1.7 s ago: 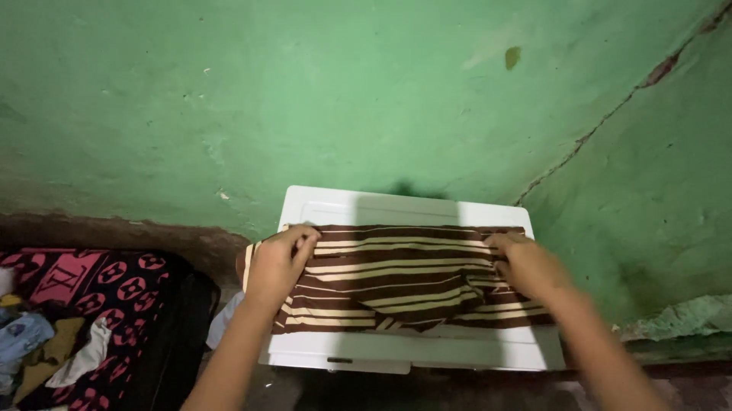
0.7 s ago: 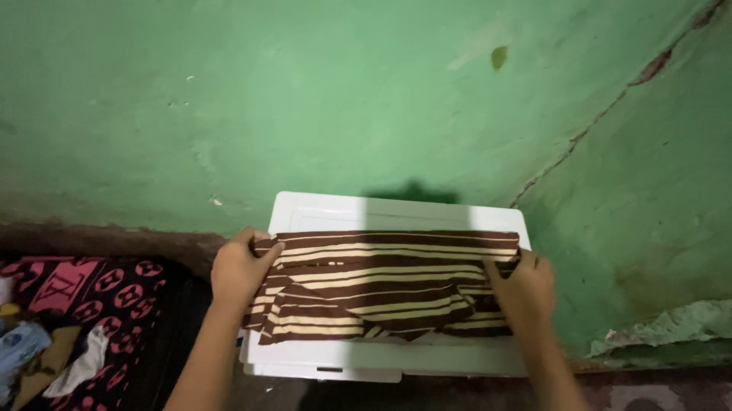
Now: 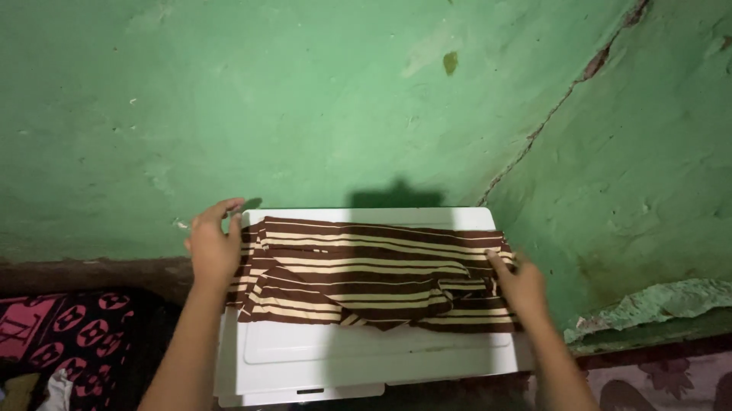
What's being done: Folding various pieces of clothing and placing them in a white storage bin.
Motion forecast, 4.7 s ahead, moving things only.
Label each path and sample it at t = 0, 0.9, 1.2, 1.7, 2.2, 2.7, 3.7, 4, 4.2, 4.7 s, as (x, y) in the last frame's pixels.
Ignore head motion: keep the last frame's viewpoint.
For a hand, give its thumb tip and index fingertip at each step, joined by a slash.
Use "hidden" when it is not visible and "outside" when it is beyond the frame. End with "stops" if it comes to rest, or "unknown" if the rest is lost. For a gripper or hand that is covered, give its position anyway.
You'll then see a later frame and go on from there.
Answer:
left hand: (241, 216)/(241, 203) (400, 297)/(410, 270) (363, 214)/(364, 193) (424, 258)/(418, 229) (399, 250)/(406, 239) (394, 247)/(402, 237) (410, 260)/(426, 233) (410, 266)/(418, 237) (401, 266)/(388, 210) (349, 255)/(348, 245)
right hand: (492, 253)/(510, 253) (491, 279)/(489, 247) (488, 263)/(477, 247) (496, 249)/(482, 235) (496, 285)/(483, 255) (485, 259)/(468, 231) (459, 279)/(464, 247) (447, 269)/(470, 237) (474, 266)/(501, 236) (384, 277)/(405, 226)

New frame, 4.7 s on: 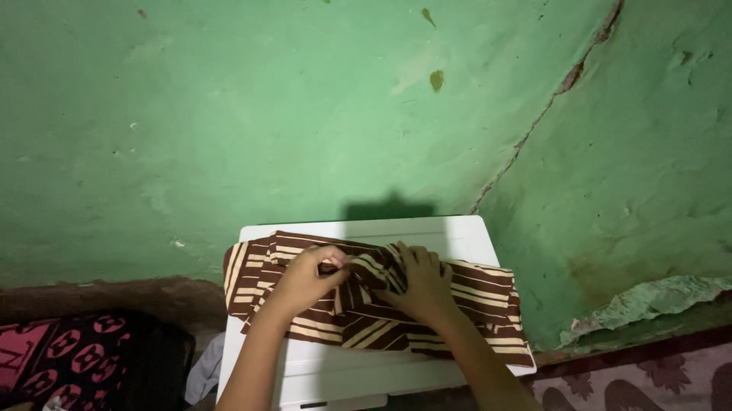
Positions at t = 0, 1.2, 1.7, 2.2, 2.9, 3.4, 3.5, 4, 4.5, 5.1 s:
brown and cream striped shirt: (368, 297) (371, 292) (375, 292) (378, 291) (368, 276) (370, 280) (367, 283) (363, 282) (335, 288) (322, 283)
left hand: (346, 273)/(345, 263) (349, 267)/(347, 268) (357, 270)/(351, 262) (362, 278)/(370, 251) (361, 287)/(339, 237) (439, 273)/(425, 230) (451, 278)/(441, 238) (454, 284)/(440, 238) (366, 226)/(397, 229) (357, 240)/(348, 249)
right hand: (381, 293)/(399, 241) (422, 274)/(437, 271) (452, 272)/(465, 277) (468, 294)/(485, 274) (431, 276)/(447, 245) (453, 273)/(480, 243) (459, 272)/(491, 243) (470, 257)/(475, 257) (411, 264)/(427, 256) (359, 286)/(366, 243)

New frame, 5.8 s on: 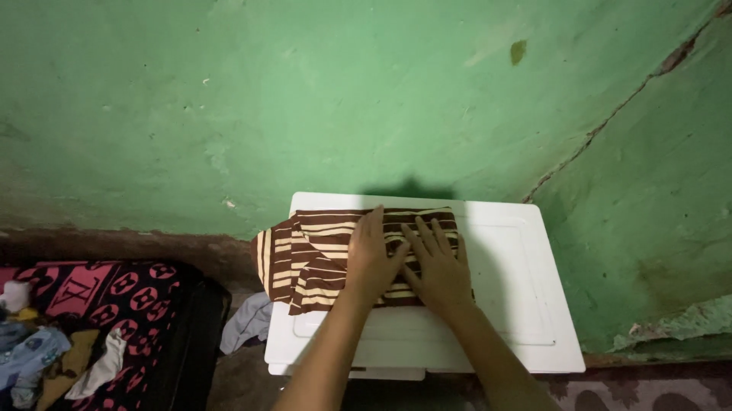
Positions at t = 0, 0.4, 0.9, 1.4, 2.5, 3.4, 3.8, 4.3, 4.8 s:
brown and cream striped shirt: (360, 258) (361, 261) (361, 259) (373, 258) (413, 272) (444, 264) (462, 244) (417, 267) (309, 296)
left hand: (407, 243)/(381, 206) (389, 217)/(382, 193) (420, 247)/(410, 221) (429, 257)/(416, 219) (401, 239)/(391, 237) (426, 256)/(411, 219) (355, 251)/(416, 208) (355, 262)/(386, 237) (273, 317)/(227, 281)
right hand: (400, 265)/(406, 225) (398, 256)/(413, 220) (410, 262)/(418, 224) (445, 241)/(461, 232) (417, 265)/(423, 231) (455, 232)/(458, 226) (464, 299)/(466, 282) (451, 224)/(430, 233) (338, 250)/(320, 260)

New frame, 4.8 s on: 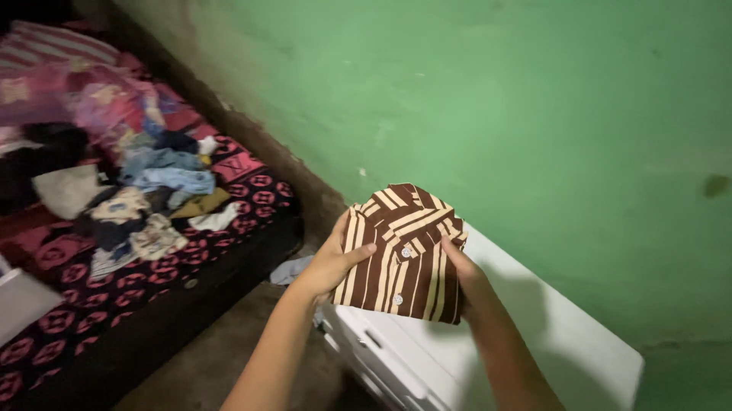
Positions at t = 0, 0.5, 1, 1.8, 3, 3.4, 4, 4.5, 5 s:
brown and cream striped shirt: (400, 256) (200, 208) (11, 203) outside outside outside outside outside outside
left hand: (372, 247)/(358, 208) (183, 194)/(206, 189) outside/(17, 220) outside outside outside outside outside outside
right hand: (445, 237)/(422, 240) (294, 195)/(267, 200) (139, 196)/(111, 202) outside (24, 252)/(28, 244) (0, 249)/(8, 232) outside outside outside

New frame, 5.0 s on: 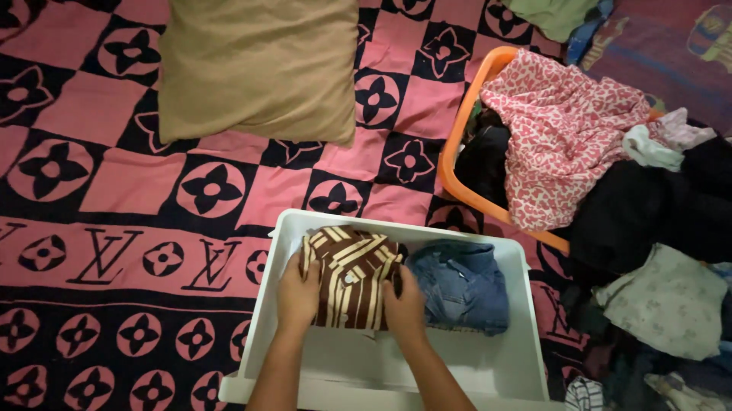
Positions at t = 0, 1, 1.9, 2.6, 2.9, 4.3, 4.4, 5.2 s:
brown and cream striped shirt: (350, 279) (363, 274) (403, 280) (399, 274) stops
navy short-sleeved shirt: hidden hidden hidden hidden hidden (610, 334) (613, 338) outside
navy shorts: hidden hidden hidden hidden hidden (541, 249) (563, 245) outside
left hand: (314, 260)/(306, 254) (350, 267)/(345, 242) (366, 288)/(356, 244) (468, 274)/(491, 239) (495, 299)/(502, 259) (534, 241)/(533, 240) (560, 254)/(556, 221) outside
right hand: (387, 282)/(397, 266) (385, 276)/(403, 253) (407, 319)/(429, 269) (457, 281)/(480, 245) (495, 296)/(510, 263) (609, 362)/(620, 361) (629, 366)/(634, 365) outside

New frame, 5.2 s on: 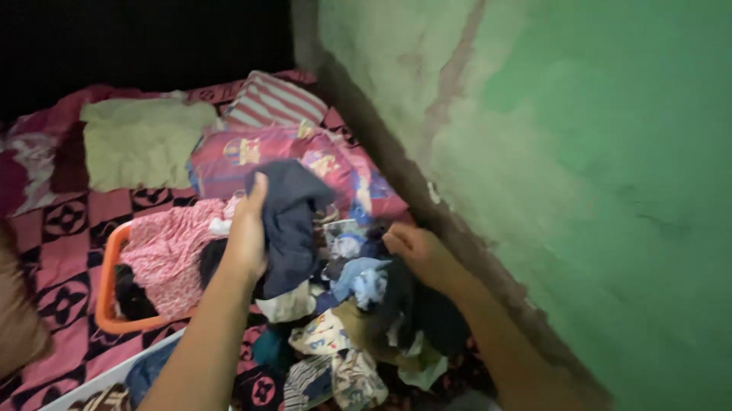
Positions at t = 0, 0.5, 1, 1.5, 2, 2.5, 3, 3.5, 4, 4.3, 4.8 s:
navy short-sleeved shirt: (414, 297) (534, 328) outside outside outside hidden hidden hidden hidden hidden hidden
navy shorts: (288, 223) (394, 321) outside outside outside outside hidden hidden hidden hidden hidden
left hand: (271, 176)/(286, 183) (463, 323)/(487, 268) outside outside outside unknown
right hand: (387, 239)/(396, 249) (617, 218)/(578, 244) outside unknown

